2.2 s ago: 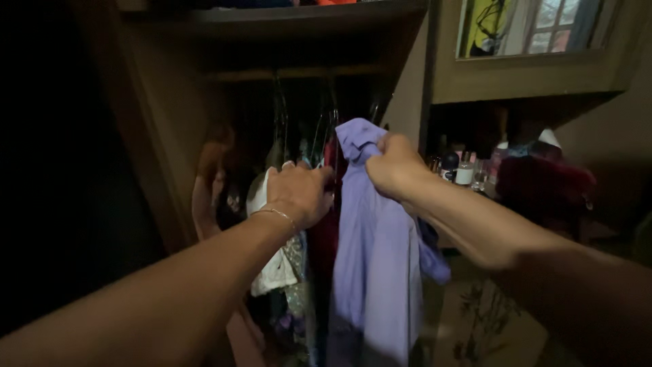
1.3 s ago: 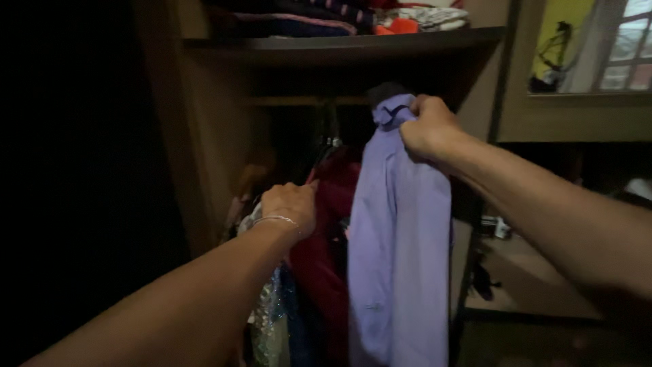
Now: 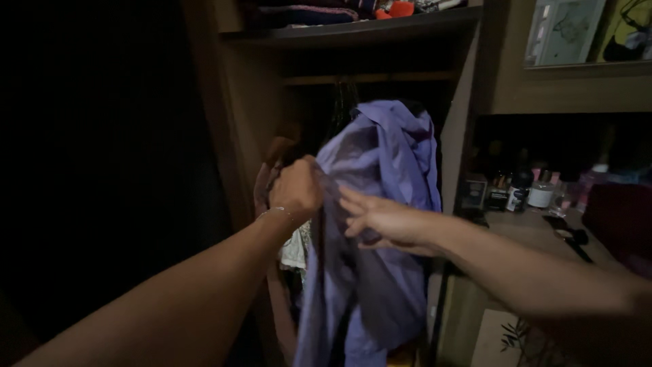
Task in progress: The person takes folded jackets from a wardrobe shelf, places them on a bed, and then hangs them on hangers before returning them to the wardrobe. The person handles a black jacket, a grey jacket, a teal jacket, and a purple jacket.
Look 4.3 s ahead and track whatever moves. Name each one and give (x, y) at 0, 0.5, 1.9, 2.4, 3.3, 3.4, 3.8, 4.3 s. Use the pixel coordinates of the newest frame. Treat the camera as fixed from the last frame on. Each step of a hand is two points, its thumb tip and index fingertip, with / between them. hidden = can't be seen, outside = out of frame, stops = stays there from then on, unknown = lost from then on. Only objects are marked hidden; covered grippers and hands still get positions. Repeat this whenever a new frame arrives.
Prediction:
left hand: (319, 175)/(315, 172) (304, 208)/(296, 207) unknown
right hand: (345, 234)/(342, 184) (317, 264)/(315, 209) unknown

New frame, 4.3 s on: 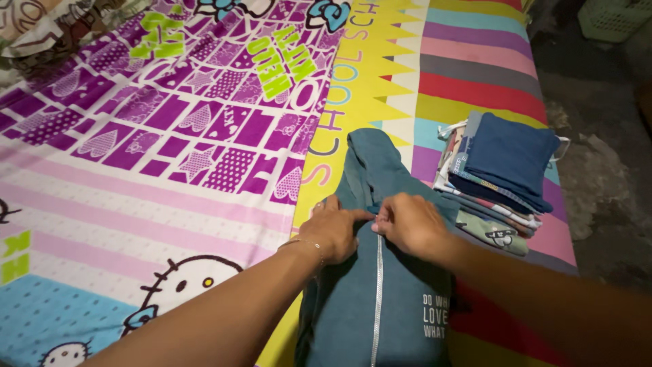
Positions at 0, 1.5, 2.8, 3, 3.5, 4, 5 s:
teal zip-up hooded jacket: (379, 280) (385, 300) (394, 344) (379, 334) (407, 312) (392, 313) (369, 307)
left hand: (355, 242)/(372, 214) (322, 333)/(305, 306) (345, 359)/(321, 363) (343, 310)/(313, 292) (386, 272)/(391, 260) (330, 231)/(322, 230) (385, 230)/(382, 206)
right hand: (373, 226)/(385, 221) outside/(418, 353) outside/(450, 344) (398, 321)/(407, 277) (393, 235)/(396, 224) (401, 220)/(390, 227) (442, 235)/(443, 221)

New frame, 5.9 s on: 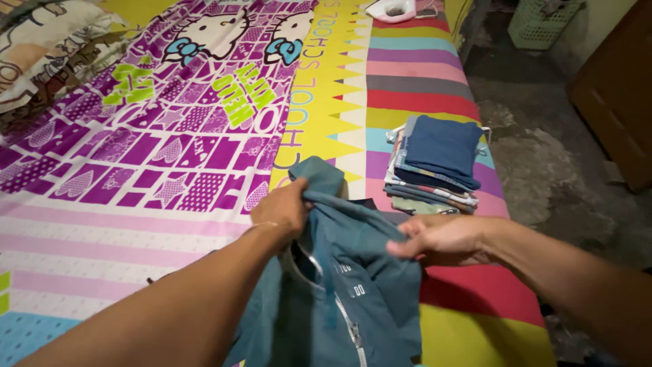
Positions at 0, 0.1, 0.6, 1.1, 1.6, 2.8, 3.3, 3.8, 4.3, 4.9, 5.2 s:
teal zip-up hooded jacket: (331, 301) (334, 300) (350, 297) (341, 217) (341, 217) (341, 217) (341, 217) (341, 217) (341, 217) (319, 311) (323, 288)
pink wire hanger: hidden hidden hidden hidden hidden hidden hidden hidden outside (397, 217) (386, 207)
left hand: (312, 201)/(306, 191) (309, 204)/(304, 197) (320, 208)/(313, 196) (393, 212)/(382, 172) outside outside outside outside (544, 320)/(542, 330) (306, 249)/(290, 242) (292, 228)/(275, 212)
right hand: (386, 248)/(394, 253) (396, 229)/(391, 240) (464, 214)/(452, 230) (531, 243)/(531, 238) outside unknown

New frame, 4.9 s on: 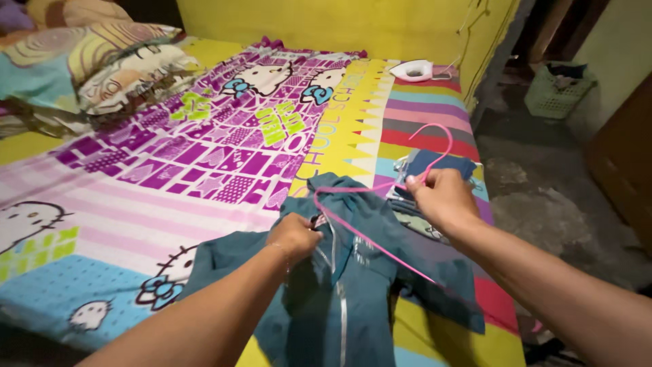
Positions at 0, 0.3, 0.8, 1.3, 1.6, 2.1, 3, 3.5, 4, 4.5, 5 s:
teal zip-up hooded jacket: (326, 285) (331, 273) (329, 254) (319, 248) (323, 241) (323, 251) (320, 246) (315, 235) (316, 243) (327, 258) (326, 246)
pink wire hanger: (392, 209) (387, 205) (346, 193) (323, 183) (318, 174) (311, 182) (318, 189) (330, 198) (316, 196) (314, 190) (318, 175)
left hand: (322, 234)/(310, 230) (312, 223)/(300, 209) (318, 176)/(308, 174) (276, 174)/(259, 166) (298, 182)/(289, 202) (279, 195)/(286, 211) (285, 195)/(283, 209) (294, 196)/(289, 201) (273, 206)/(265, 212) (273, 200)/(270, 198) (278, 192)/(275, 199)
right hand: (410, 181)/(413, 193) (400, 177)/(408, 189) (347, 169)/(355, 181) (317, 166)/(321, 183) (313, 164)/(317, 179) (388, 171)/(387, 173) (333, 195)/(333, 196) (292, 131)/(291, 136) (333, 190)/(339, 190) (379, 202)/(379, 208) (361, 172)/(374, 177)

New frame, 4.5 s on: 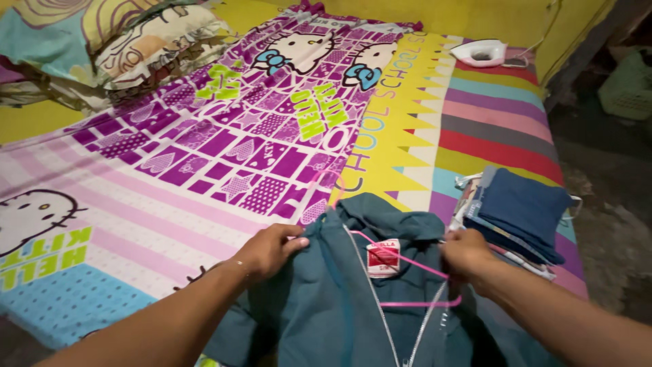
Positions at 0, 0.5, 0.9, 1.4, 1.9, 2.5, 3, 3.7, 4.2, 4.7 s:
teal zip-up hooded jacket: (372, 321) (376, 316) (378, 309) (384, 329) (387, 357) (400, 366) (385, 352) (386, 337) (388, 340) (392, 332)
pink wire hanger: (369, 245) (379, 228) (388, 185) (397, 224) stops
left hand: (308, 239)/(303, 232) (314, 227)/(309, 234) (350, 231)/(346, 233) (345, 270)/(343, 245) outside outside (403, 341)/(374, 351) (405, 294)/(374, 310) (414, 321)/(384, 335) (363, 256)/(344, 234)
right hand: (440, 245)/(439, 249) (433, 218)/(447, 224) (389, 251)/(396, 232) outside outside (401, 306)/(410, 301) (389, 281)/(399, 275) (392, 264)/(395, 261) (401, 246)/(408, 243) (399, 260)/(403, 261)

